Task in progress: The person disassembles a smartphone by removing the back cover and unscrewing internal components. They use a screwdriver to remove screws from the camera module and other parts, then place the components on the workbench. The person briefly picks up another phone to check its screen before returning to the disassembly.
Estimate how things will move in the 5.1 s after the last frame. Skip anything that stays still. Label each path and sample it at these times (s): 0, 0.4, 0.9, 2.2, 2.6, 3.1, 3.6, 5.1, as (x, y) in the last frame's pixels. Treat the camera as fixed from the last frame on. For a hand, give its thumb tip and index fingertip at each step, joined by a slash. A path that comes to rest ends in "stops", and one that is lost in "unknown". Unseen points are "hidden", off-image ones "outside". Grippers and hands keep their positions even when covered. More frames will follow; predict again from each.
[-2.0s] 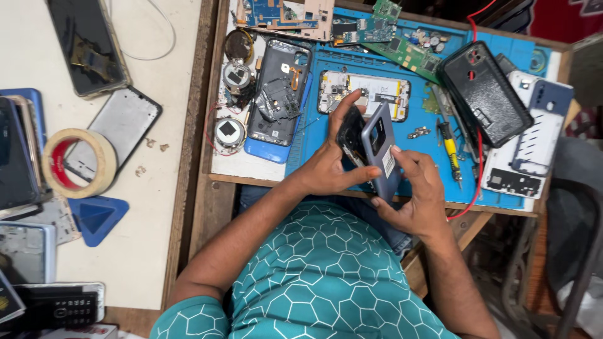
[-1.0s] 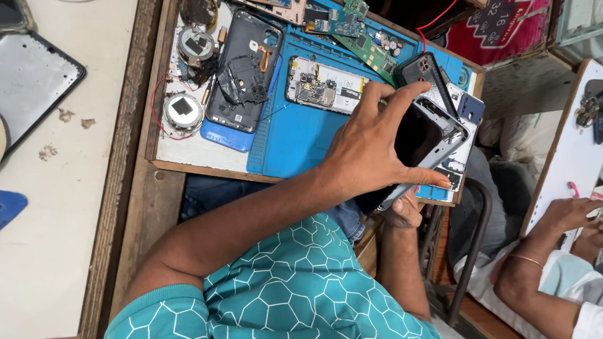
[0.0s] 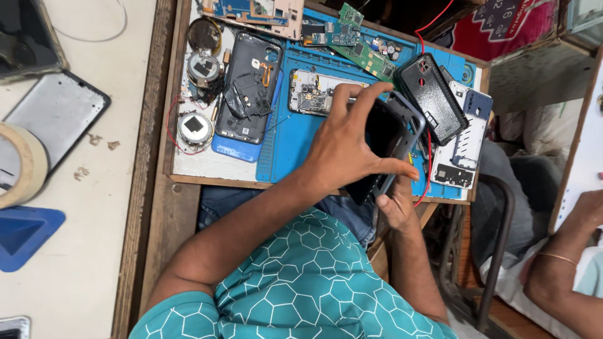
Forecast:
smartphone body with black frame and battery: (379, 141) (375, 144) (376, 151) (354, 147) (372, 155) (373, 165) (382, 181) (408, 201)
lavender-blue phone back cover: (400, 146) (387, 148) (381, 152) (358, 143) (377, 151) (376, 160) (383, 176) (408, 197)
left hand: (411, 178)/(388, 84) (403, 175)/(385, 85) (400, 184)/(390, 87) (380, 124)/(346, 104) (362, 137)/(373, 121) (359, 153)/(370, 139) (376, 182)/(390, 168) (394, 208)/(402, 193)
right hand: (379, 199)/(395, 150) (377, 201)/(383, 156) (373, 205)/(376, 156) (357, 178)/(375, 166) (381, 173)/(389, 165) (385, 173)/(388, 163) (373, 181)/(389, 172) (413, 204)/(418, 194)

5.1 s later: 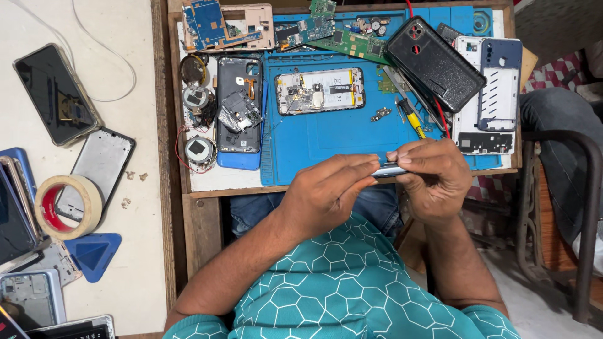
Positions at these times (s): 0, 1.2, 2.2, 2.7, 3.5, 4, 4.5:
smartphone body with black frame and battery: (388, 173) (357, 154) (365, 154) (359, 159) (334, 153) (331, 136) (334, 133)
lavender-blue phone back cover: (388, 169) (352, 144) (363, 150) (360, 156) (334, 151) (331, 134) (333, 132)
left hand: (373, 183)/(375, 166) (344, 169)/(346, 152) (343, 179)/(352, 164) (335, 190)/(335, 180) (296, 171)/(298, 167) (286, 144)/(284, 108) (297, 138)/(299, 114)
right hand: (395, 175)/(404, 164) (370, 161)/(387, 160) (385, 163)/(398, 162) (365, 201)/(374, 198) (346, 174)/(347, 138) (339, 153)/(333, 117) (336, 160)/(343, 117)

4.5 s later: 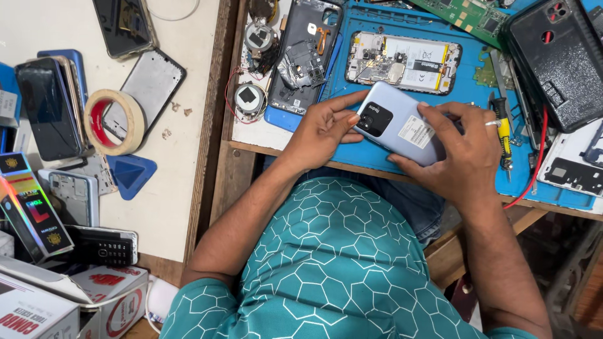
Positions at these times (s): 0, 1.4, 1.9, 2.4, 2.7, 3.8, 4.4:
lavender-blue phone back cover: (402, 123) (396, 134) (393, 133) (397, 124) (400, 126) (410, 124) (386, 168)
left hand: (358, 118)/(367, 91) (361, 116)/(371, 108) (365, 116)/(373, 105) (366, 127)/(361, 78) (372, 147)/(374, 72) (368, 147)/(370, 78) (339, 192)/(346, 152)
right hand: (395, 155)/(423, 110) (379, 112)/(394, 94) (382, 110)/(390, 92) (419, 166)/(450, 113) (425, 165)/(452, 112) (428, 160)/(465, 105) (409, 214)/(426, 178)

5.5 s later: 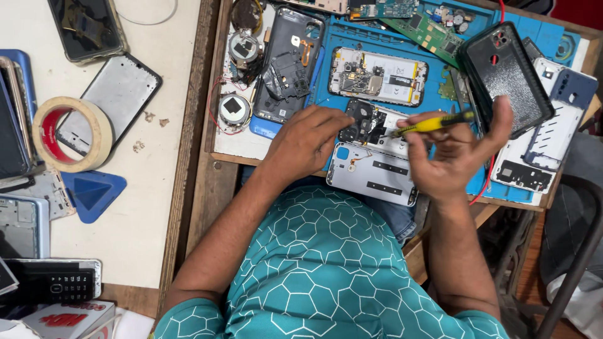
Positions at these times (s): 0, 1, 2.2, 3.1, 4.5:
smartphone body with black frame and battery: (384, 129) (380, 125) (400, 141) stops
yellow and black screwdriver: (429, 124) (379, 135) (365, 148) (370, 135) (369, 127)
left hand: (331, 135)/(349, 120) (328, 136)/(342, 124) (341, 152)/(344, 128) (320, 133)/(341, 125) (326, 129)/(323, 121)
right hand: (415, 134)/(486, 104) (367, 144)/(398, 130) (359, 154)/(372, 146) (357, 154)/(388, 129) (367, 137)/(393, 119)

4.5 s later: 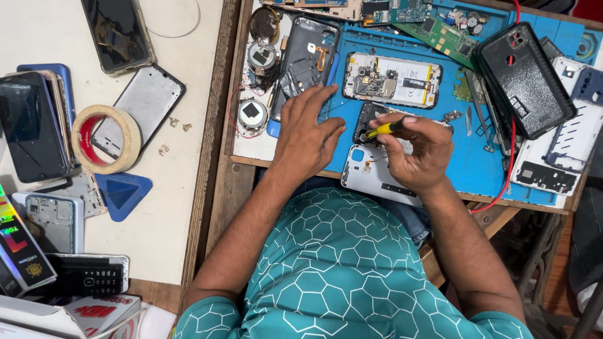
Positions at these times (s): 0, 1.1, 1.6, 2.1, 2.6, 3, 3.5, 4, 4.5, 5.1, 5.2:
smartphone body with black frame and battery: (400, 129) (400, 129) (400, 129) (400, 129) (400, 129) (400, 129) (400, 129) (395, 159) (388, 159) stops
yellow and black screwdriver: (385, 128) (370, 132) (376, 131) (374, 129) (368, 160) (366, 163) (358, 173) (363, 169) (380, 161) (371, 167) (368, 170)
left hand: (342, 132)/(339, 124) (337, 126)/(341, 116) (325, 172)/(323, 162) (315, 173)/(319, 166) (306, 202)/(314, 194) (303, 211)/(308, 201) (337, 175)/(343, 154) (335, 177)/(341, 162) (341, 180)/(345, 167) (327, 163)/(334, 154) (327, 163)/(334, 155)
right hand: (383, 138)/(409, 120) (361, 155)/(386, 131) (372, 138)/(390, 122) (364, 148)/(387, 127) (361, 174)/(380, 159) (355, 182)/(380, 162) (360, 185)/(365, 176) (364, 177)/(377, 163) (376, 171)/(407, 157) (364, 176)/(389, 163) (361, 177)/(385, 168)

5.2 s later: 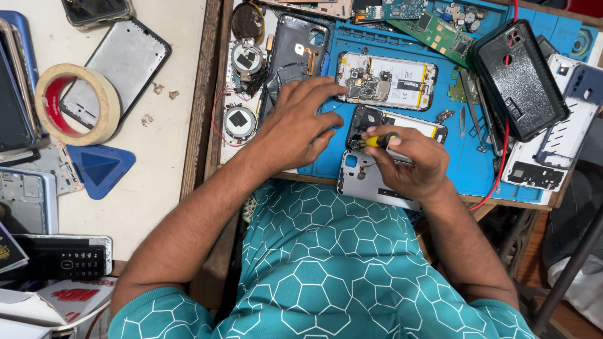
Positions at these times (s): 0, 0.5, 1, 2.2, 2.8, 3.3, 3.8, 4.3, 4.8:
yellow and black screwdriver: (376, 141) (373, 140) (375, 142) (419, 132) (422, 133) (409, 147) (403, 156) stops
left hand: (330, 136)/(337, 127) (328, 133)/(336, 126) (325, 124)/(335, 119) (356, 151)/(373, 108) (353, 153)/(371, 114) (354, 152)/(368, 116) stops
right hand: (367, 149)/(396, 139) (370, 152)/(390, 136) (370, 152)/(392, 135) (411, 140)/(452, 129) (414, 139)/(457, 131) (401, 153)/(438, 145) (394, 163)/(423, 154) (395, 162)/(424, 157) (384, 167)/(423, 167)

